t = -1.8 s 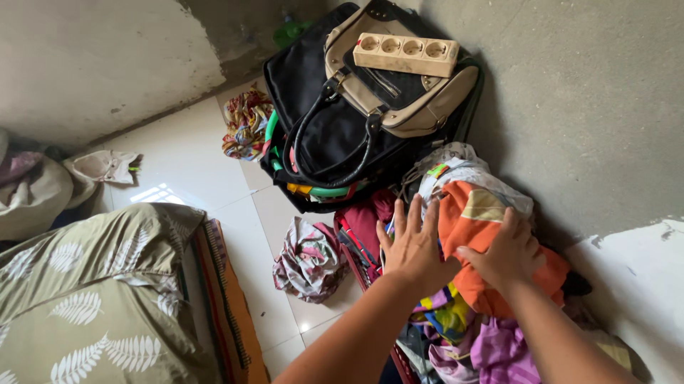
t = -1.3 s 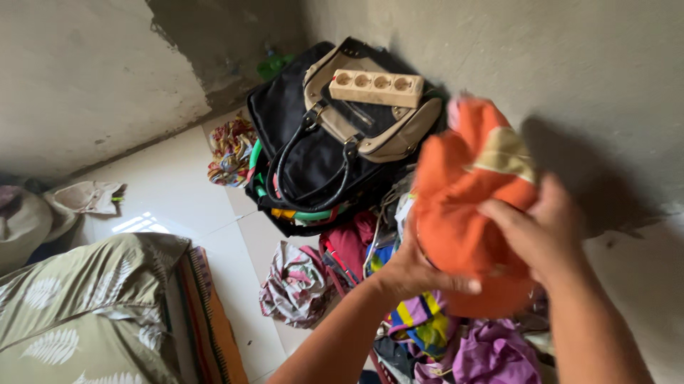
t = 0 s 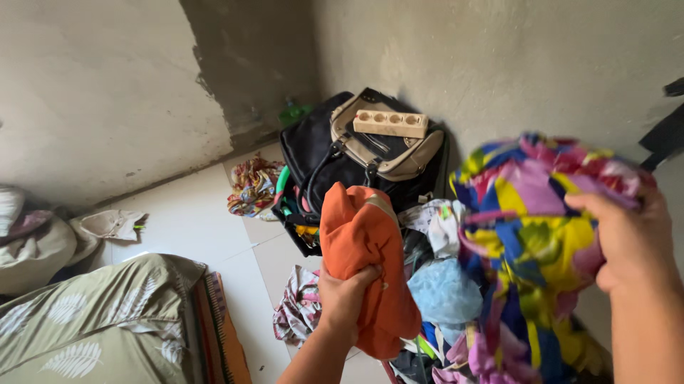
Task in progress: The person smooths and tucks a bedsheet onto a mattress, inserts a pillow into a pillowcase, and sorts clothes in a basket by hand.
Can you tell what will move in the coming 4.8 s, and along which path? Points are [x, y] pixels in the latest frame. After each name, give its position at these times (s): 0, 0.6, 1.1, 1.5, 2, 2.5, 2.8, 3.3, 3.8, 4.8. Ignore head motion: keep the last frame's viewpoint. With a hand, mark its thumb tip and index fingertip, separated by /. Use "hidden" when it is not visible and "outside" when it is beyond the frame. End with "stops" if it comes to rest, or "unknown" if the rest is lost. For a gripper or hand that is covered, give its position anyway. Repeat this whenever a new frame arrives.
orange garment: [363, 261] [211, 312] outside outside stops
yellow, blue and pink patterned garment: [534, 235] [201, 369] [51, 375] stops
bundle of pink cloths: [486, 363] [486, 363] [486, 363] [486, 363] [486, 363] [486, 363] [548, 362] [558, 350] [646, 344] outside
dark olive pillowcase: hidden hidden hidden hidden hidden hidden hidden hidden outside [526, 105]
left hand: [377, 266]/[354, 245] [161, 376]/[126, 354] outside outside [350, 332]/[281, 318] [530, 349]/[468, 303] [528, 375]/[482, 320] outside/[472, 342] outside/[515, 338] outside
right hand: [571, 194]/[600, 169] [251, 290]/[272, 250] outside/[43, 376] outside/[144, 329] [382, 305]/[405, 269] [513, 328]/[536, 296] [523, 372]/[502, 316] [581, 347]/[583, 341] [679, 332]/outside [640, 200]/[591, 75]

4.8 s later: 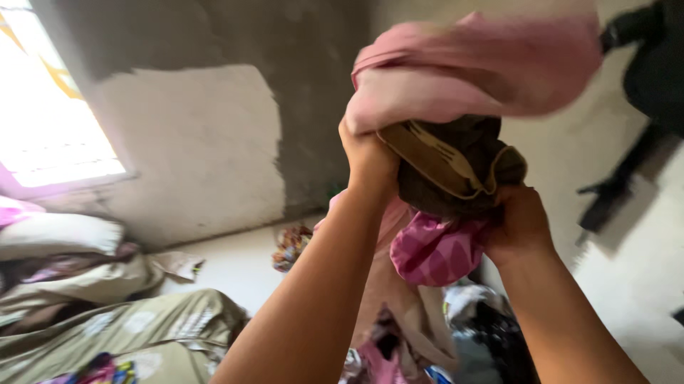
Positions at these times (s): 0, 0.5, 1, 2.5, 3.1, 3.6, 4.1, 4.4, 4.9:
bundle of pink cloths: [444, 128] [297, 172] [115, 201] outside stops
dark olive pillowcase: [449, 165] [291, 195] [95, 226] hidden hidden hidden hidden hidden outside
beige cloth: hidden hidden hidden hidden [477, 362] [511, 370] [505, 318] [482, 308] hidden
left hand: [387, 105]/[388, 94] [241, 129]/[224, 108] outside [320, 294]/[317, 232] [459, 341]/[465, 303] [474, 354]/[476, 322] [470, 327]/[463, 294] [433, 297]/[425, 263] [320, 272]/[299, 244]
right hand: [488, 197]/[474, 162] [314, 171]/[303, 151] [87, 183]/[78, 168] [331, 278]/[354, 247] [465, 344]/[486, 330] [491, 368]/[497, 369] [528, 304]/[526, 302] [450, 250]/[462, 244] [322, 238]/[331, 224]

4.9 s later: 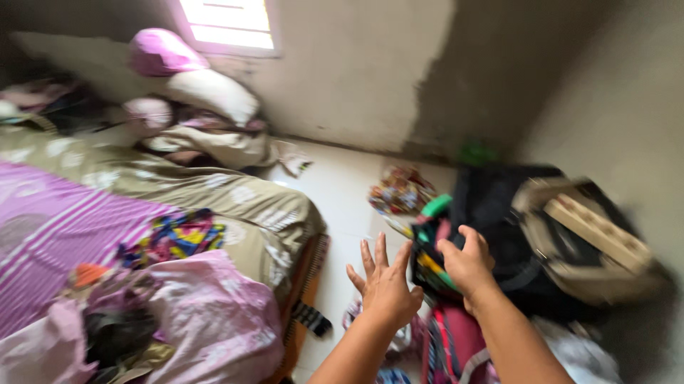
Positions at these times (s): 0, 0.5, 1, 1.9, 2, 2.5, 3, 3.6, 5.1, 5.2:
dark olive pillowcase: [120, 339] [120, 339] [120, 339] [133, 365] [129, 363] outside outside outside outside outside
left hand: [419, 296]/[408, 243] [267, 237]/[245, 206] [180, 275]/[146, 256] [143, 331]/[164, 325] [136, 337]/[158, 327] outside/[4, 203] outside [98, 20]/[89, 20] outside outside
right hand: [442, 243]/[462, 227] [274, 198]/[284, 177] [183, 241]/[184, 220] [159, 299]/[156, 281] [158, 297]/[158, 279] [66, 242]/[91, 200] outside outside outside outside

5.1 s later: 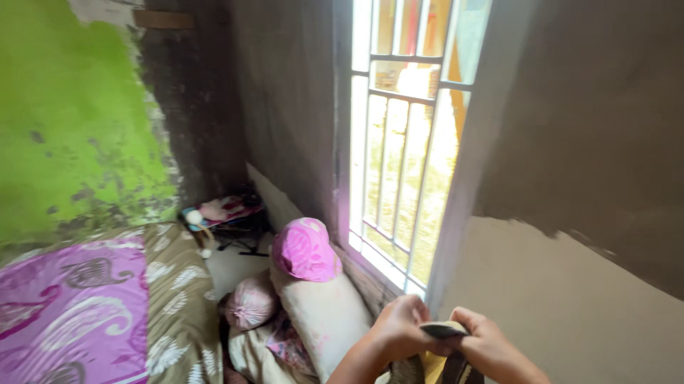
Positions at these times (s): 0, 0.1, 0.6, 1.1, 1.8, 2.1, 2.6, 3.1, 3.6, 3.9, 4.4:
dark olive pillowcase: [440, 357] [426, 341] [319, 284] [238, 244] [242, 372] outside [260, 351] [274, 322] [233, 358] outside hidden
cream pillowcase: [326, 318] [326, 318] [326, 318] [326, 318] [326, 318] [331, 337] [323, 303] [317, 287] [289, 293] [117, 357] outside
left hand: [440, 347]/[422, 324] [412, 337]/[401, 322] [280, 229]/[275, 233] [216, 192]/[210, 187] [312, 319]/[293, 330] [322, 341]/[306, 353] [313, 291]/[318, 298] [287, 241]/[299, 243] [199, 217]/[214, 223] outside outside
right hand: [441, 338]/[446, 335] [429, 318]/[427, 317] [315, 253]/[316, 253] [287, 237]/[286, 240] [304, 263]/[305, 269] [307, 267]/[309, 272] [327, 269]/[328, 272] [317, 260]/[332, 247] [317, 295]/[318, 234] [143, 291]/[152, 241] unknown

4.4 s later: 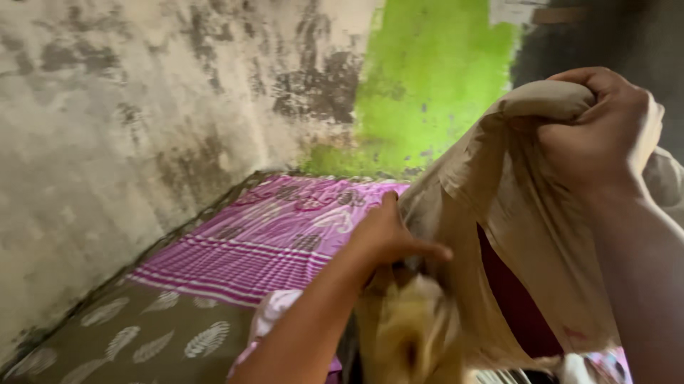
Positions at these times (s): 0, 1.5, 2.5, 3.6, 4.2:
dark olive pillowcase: [406, 331] hidden [367, 277] stops
cream pillowcase: [518, 235] [414, 231] [401, 266] [405, 271] [410, 261]
magenta pillow: [515, 304] [404, 257] [410, 286] [411, 292] [399, 279]
left hand: [445, 252]/[394, 200] [412, 245]/[410, 235] [409, 260]/[407, 246] [400, 267]/[400, 267] [402, 268]/[400, 266]
right hand: [544, 111]/[551, 84] [406, 227]/[413, 211] [427, 272]/[430, 257] [453, 283]/[457, 278] [432, 300]/[444, 294]

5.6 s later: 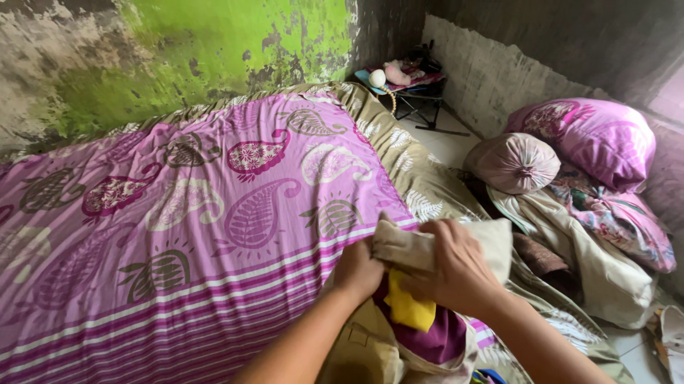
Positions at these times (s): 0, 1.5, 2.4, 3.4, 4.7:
cream pillowcase: [449, 261] [454, 239] [445, 345] outside outside
magenta pillow: [433, 336] [448, 308] [468, 299] [441, 348] [476, 376]
left hand: [381, 258]/[391, 242] [433, 355]/[424, 345] [409, 284]/[393, 270] [406, 241]/[416, 245] [368, 376]/[379, 343]
right hand: [411, 286]/[426, 233] [521, 256]/[525, 230] [476, 318]/[493, 276] [528, 368]/[548, 336] [561, 383]/[577, 359]

